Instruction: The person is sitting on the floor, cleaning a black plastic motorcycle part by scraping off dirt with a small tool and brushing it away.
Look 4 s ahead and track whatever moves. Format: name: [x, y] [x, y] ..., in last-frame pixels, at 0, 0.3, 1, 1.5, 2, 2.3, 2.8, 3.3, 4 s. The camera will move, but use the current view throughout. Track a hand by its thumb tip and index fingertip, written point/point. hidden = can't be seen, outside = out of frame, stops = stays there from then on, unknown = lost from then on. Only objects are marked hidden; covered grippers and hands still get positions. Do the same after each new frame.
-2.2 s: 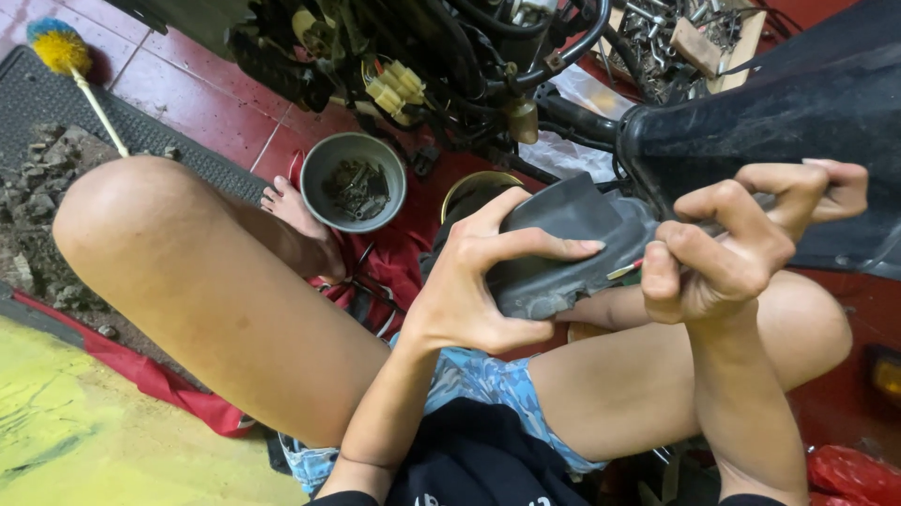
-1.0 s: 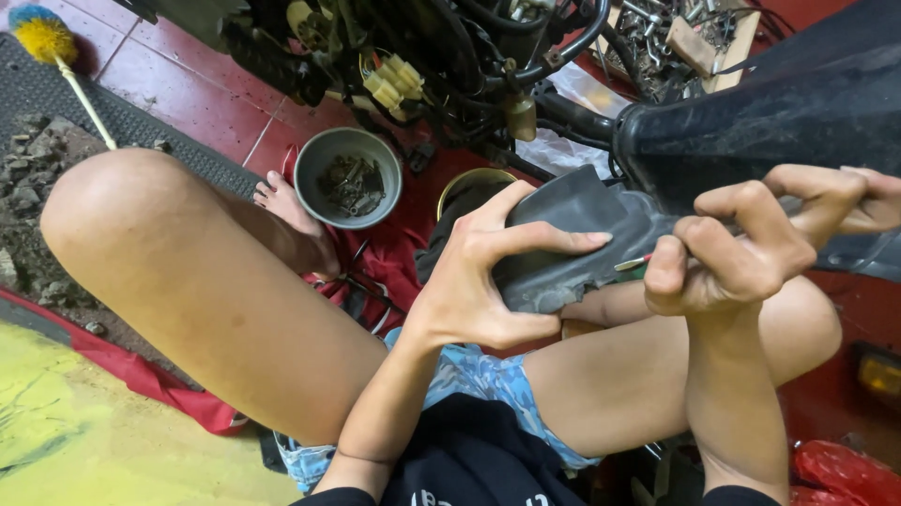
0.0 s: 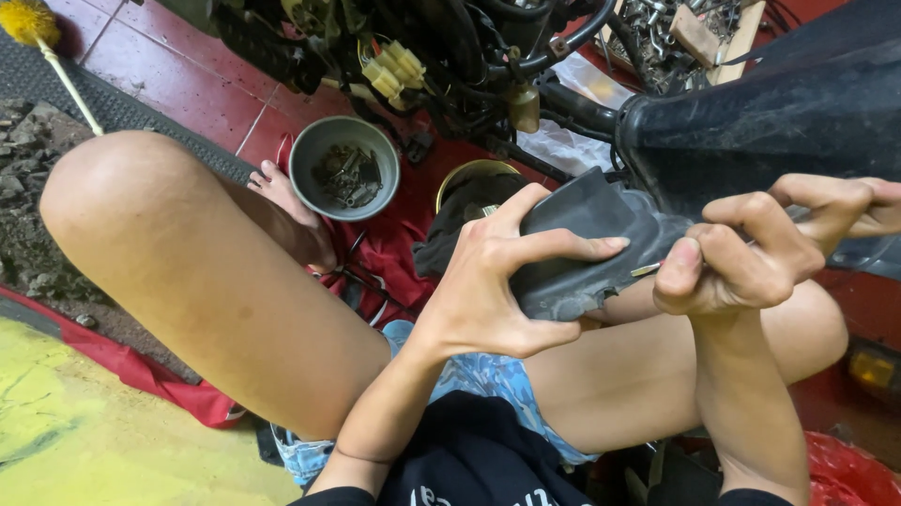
right hand: [676, 248]/[700, 240] [677, 244]/[694, 237] [677, 239]/[687, 233] [668, 245]/[692, 234] [680, 222]/[691, 231] [679, 223]/[697, 225] [671, 235]/[682, 226] [677, 256]/[696, 218] [711, 231]/[715, 243]

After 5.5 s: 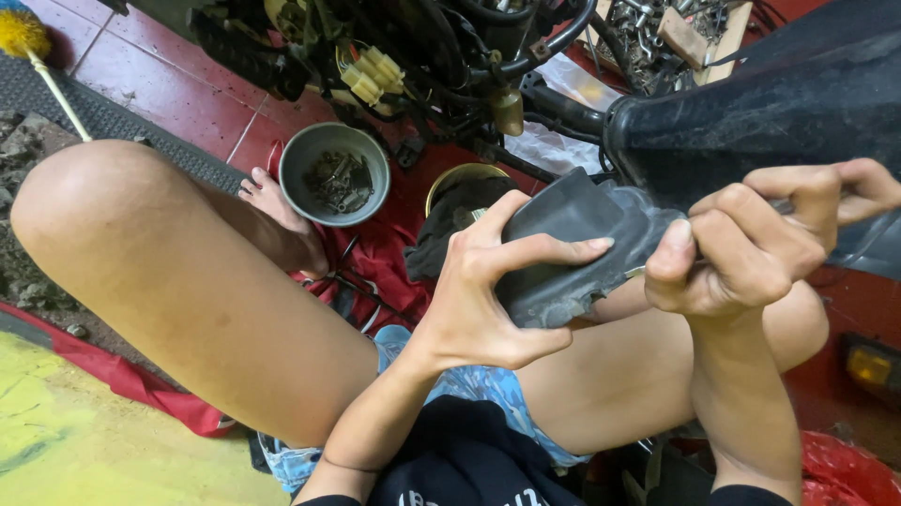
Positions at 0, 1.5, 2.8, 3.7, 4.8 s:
right hand: [681, 215]/[686, 241] [685, 221]/[686, 238] [673, 222]/[673, 234] [656, 216]/[667, 239] [666, 208]/[670, 225]

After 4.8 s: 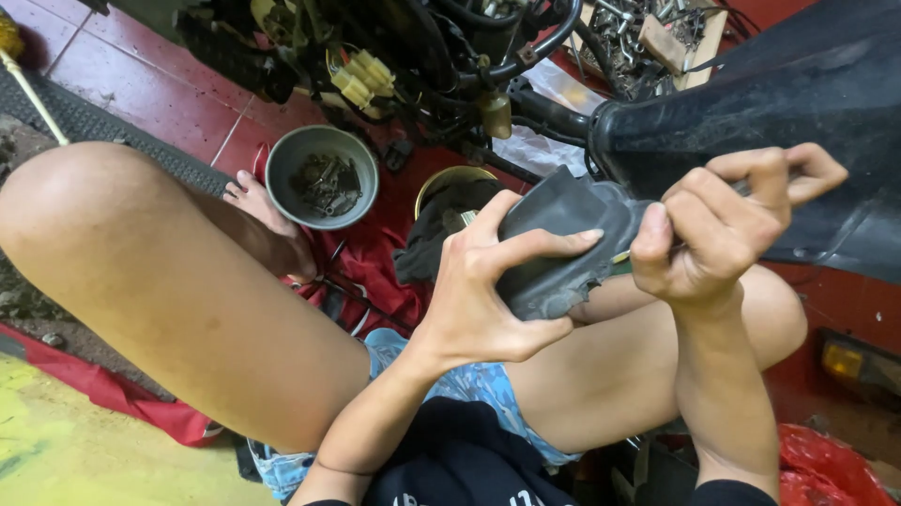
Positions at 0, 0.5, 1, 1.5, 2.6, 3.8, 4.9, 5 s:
black plastic motorcycle part: [569, 228] [564, 229] [565, 228] [570, 235] [573, 235] [576, 233] [586, 239] [585, 239]
small red-handled scraping tool: [622, 257] [615, 261] [611, 262] [626, 258] [626, 269] [626, 264] [641, 266] [637, 264]
right hand: [653, 209]/[658, 226] [646, 210]/[647, 234] [645, 211]/[650, 229] [659, 212]/[664, 225] [649, 225]/[653, 244] [668, 209]/[668, 231] [683, 213]/[688, 229] [684, 212]/[682, 233]

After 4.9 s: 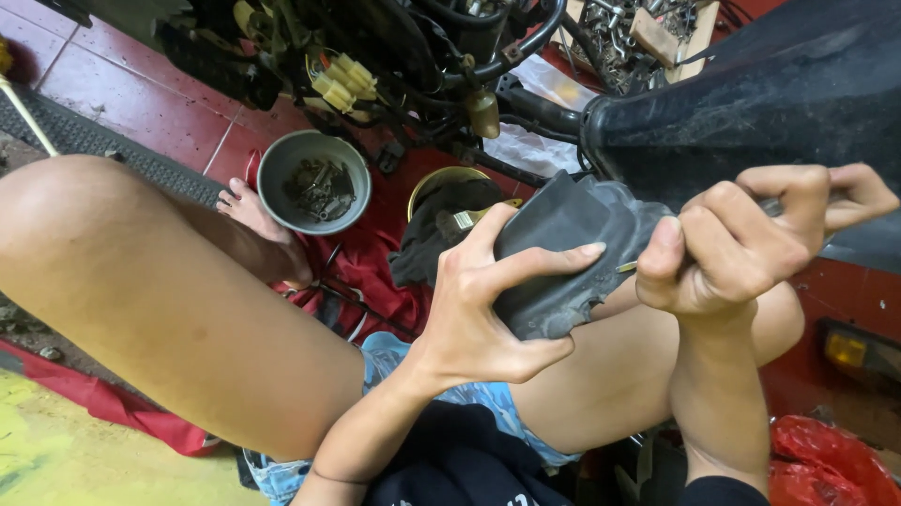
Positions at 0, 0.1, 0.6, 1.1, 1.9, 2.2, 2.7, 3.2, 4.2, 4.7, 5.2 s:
small red-handled scraping tool: [629, 266] [625, 264] [626, 267] [612, 272] [623, 261] [615, 273] [630, 271] [630, 275] [625, 277] stops
right hand: [670, 212]/[675, 227] [670, 210]/[669, 232] [666, 208]/[665, 232] [643, 216]/[649, 242] [661, 213]/[665, 234] [648, 222]/[650, 239] [669, 218]/[670, 235] [669, 217]/[663, 235] [652, 221]/[657, 245] [654, 223]/[658, 245] [644, 227]/[657, 250]

